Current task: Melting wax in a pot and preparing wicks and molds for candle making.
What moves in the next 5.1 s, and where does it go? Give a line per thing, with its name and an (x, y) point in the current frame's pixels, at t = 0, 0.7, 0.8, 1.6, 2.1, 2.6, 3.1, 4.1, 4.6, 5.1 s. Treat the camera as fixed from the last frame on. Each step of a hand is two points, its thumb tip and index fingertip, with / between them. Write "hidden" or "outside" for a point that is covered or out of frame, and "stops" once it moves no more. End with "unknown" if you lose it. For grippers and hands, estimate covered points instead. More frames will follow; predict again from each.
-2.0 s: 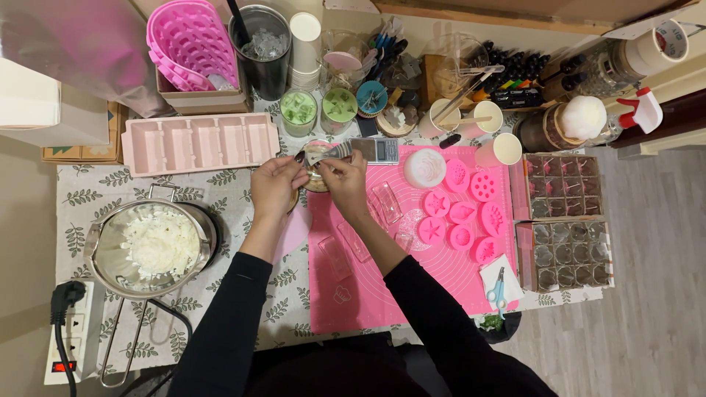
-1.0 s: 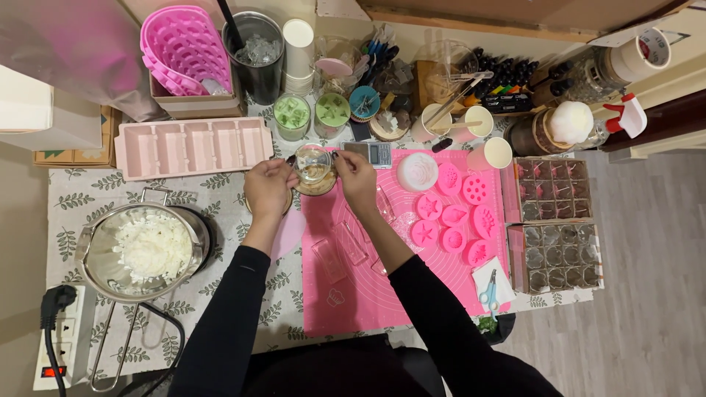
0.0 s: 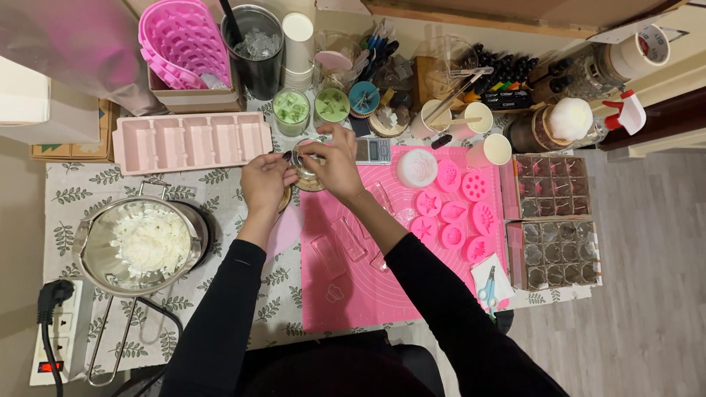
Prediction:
metal wick holder strip: (302, 159) (305, 156) (305, 155) (332, 147) (332, 147) (332, 147) (332, 147) (332, 147) (332, 147) hidden
clear plastic bag of wicks: hidden hidden hidden outside outside outside outside (494, 113) (466, 155) (485, 94)
left hand: (284, 159)/(284, 156) (282, 156)/(283, 155) (280, 158)/(279, 155) (320, 197)/(303, 175) (431, 124)/(421, 97) (452, 66)/(446, 52) (504, 15)/(500, 21) (447, 181)/(434, 150) (431, 193)/(414, 155) (411, 171)/(442, 115)
right hand: (304, 158)/(302, 150) (308, 160)/(303, 148) (312, 161)/(307, 147) (449, 136)/(450, 123) outside outside outside (531, 90)/(539, 41) (485, 136)/(473, 114) (489, 71)/(450, 62)

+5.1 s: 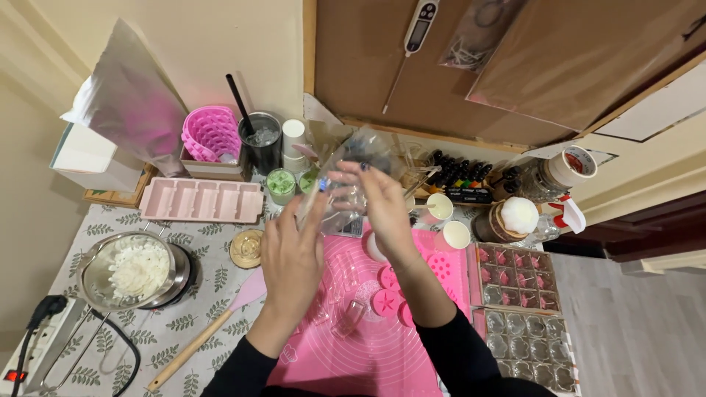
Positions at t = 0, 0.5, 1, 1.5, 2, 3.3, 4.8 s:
clear plastic bag of wicks: (347, 182) (327, 195) (324, 195) (318, 208) (317, 218) (249, 260) (199, 273)
left hand: (312, 235)/(325, 195) (328, 239)/(293, 209) (320, 235)/(291, 212) (316, 241)/(291, 207) (310, 250)/(296, 222) (249, 289)/(243, 258) (216, 292)/(211, 268)
right hand: (361, 170)/(341, 163) (368, 176)/(344, 167) (355, 185)/(351, 164) (345, 194)/(339, 195) (336, 229)/(319, 225) (266, 270)/(256, 266) (225, 258)/(213, 261)

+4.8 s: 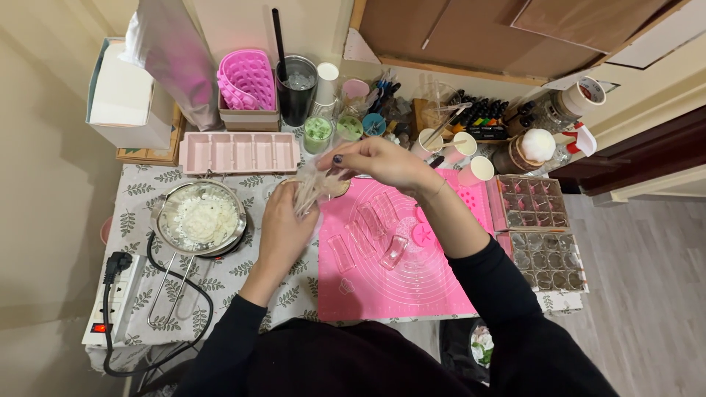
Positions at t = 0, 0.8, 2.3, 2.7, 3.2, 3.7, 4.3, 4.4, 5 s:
clear plastic bag of wicks: (316, 179) (315, 177) (417, 156) (485, 122) outside outside outside outside outside
left hand: (313, 206)/(302, 186) (314, 209)/(302, 189) (428, 179)/(402, 135) (495, 122)/(484, 120) outside outside (520, 10)/(504, 2) (513, 20)/outside (355, 203)/(333, 183)
right hand: (340, 162)/(322, 170) (365, 126)/(354, 117) (450, 146)/(438, 139) (525, 83)/(510, 80) outside outside outside outside (526, 66)/(527, 61)

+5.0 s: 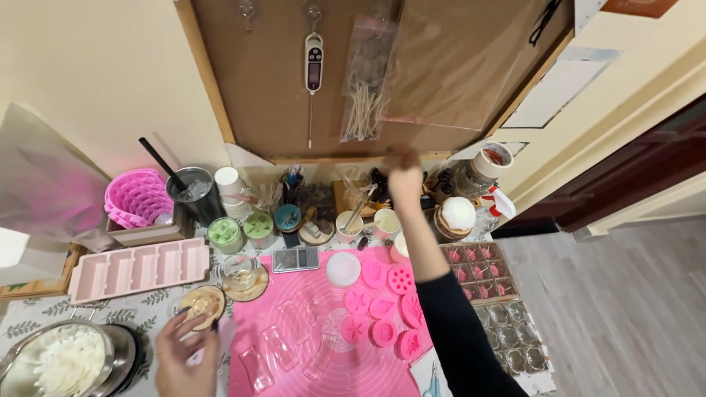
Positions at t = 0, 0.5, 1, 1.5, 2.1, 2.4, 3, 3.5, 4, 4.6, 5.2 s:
long white candle wick: hidden hidden hidden hidden (153, 367) (151, 372) (191, 351) (235, 335) (280, 283) stops
large clear plastic sheet: (463, 61) (460, 64) (400, 116) stops
left hand: (215, 333)/(186, 314) (325, 250)/(319, 220) (344, 132)/(338, 115) outside/(171, 387) (154, 370)/(154, 348) (155, 374)/(159, 354) (183, 359)/(192, 340) (187, 302)/(194, 287) (205, 256)/(206, 252) (216, 265)/(218, 261) (215, 265)/(217, 262)
right hand: (389, 154)/(392, 148) (423, 147)/(419, 144) (407, 131)/(406, 127) (301, 252)/(299, 247) (235, 327)/(239, 330) (213, 364)/(225, 369) (192, 370)/(197, 371) (231, 335)/(234, 333) (273, 284)/(277, 281) (277, 287)/(279, 282) (274, 290)/(276, 285)

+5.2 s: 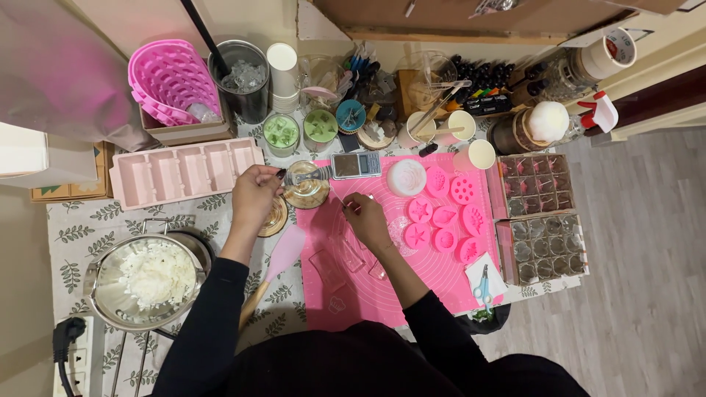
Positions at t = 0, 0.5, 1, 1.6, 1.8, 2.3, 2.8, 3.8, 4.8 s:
long white candle wick: (355, 202) (331, 191) (321, 183) (327, 180) (328, 179) (324, 177) (314, 175) hidden hidden
left hand: (277, 177)/(278, 173) (277, 178)/(278, 173) (272, 179)/(274, 172) (273, 181)/(274, 175) (274, 180)/(275, 176) (274, 182)/(275, 176) (272, 184)/(269, 174) (296, 207)/(293, 192) (283, 189)/(259, 181)
right hand: (345, 209)/(345, 202) (334, 198)/(333, 192) (320, 183)/(324, 182) (333, 184)/(333, 177) (336, 183)/(335, 174) (329, 180)/(327, 164) (319, 180)/(316, 169) (327, 157)/(329, 156) (328, 159)/(326, 161)

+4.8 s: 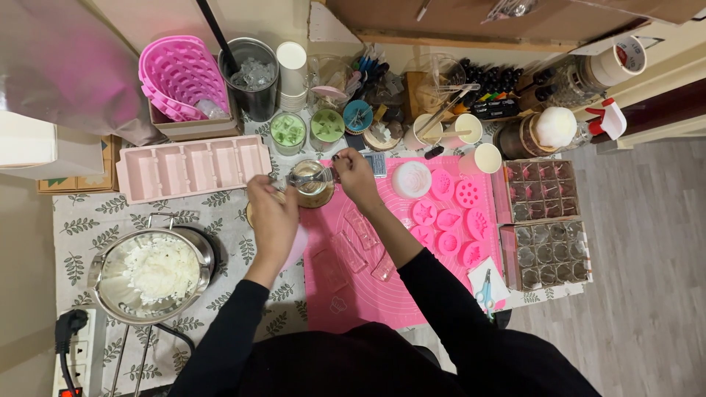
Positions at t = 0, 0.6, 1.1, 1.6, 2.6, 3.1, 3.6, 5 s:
long white candle wick: hidden hidden hidden (323, 178) (328, 200) (322, 227) (329, 229) (333, 225)
left hand: (292, 188)/(268, 179) (285, 180)/(286, 179) (284, 176)/(284, 173) (282, 177)/(283, 175) (292, 198)/(315, 195) (282, 230)/(294, 216) (284, 242)/(294, 229) (301, 242)/(307, 228)
right hand: (336, 159)/(334, 161) (336, 180)/(335, 166) (331, 181)/(337, 164) (333, 178)/(332, 173) (362, 208)/(352, 201) (354, 231)/(346, 221) (359, 229)/(356, 219) (358, 221)/(352, 215)

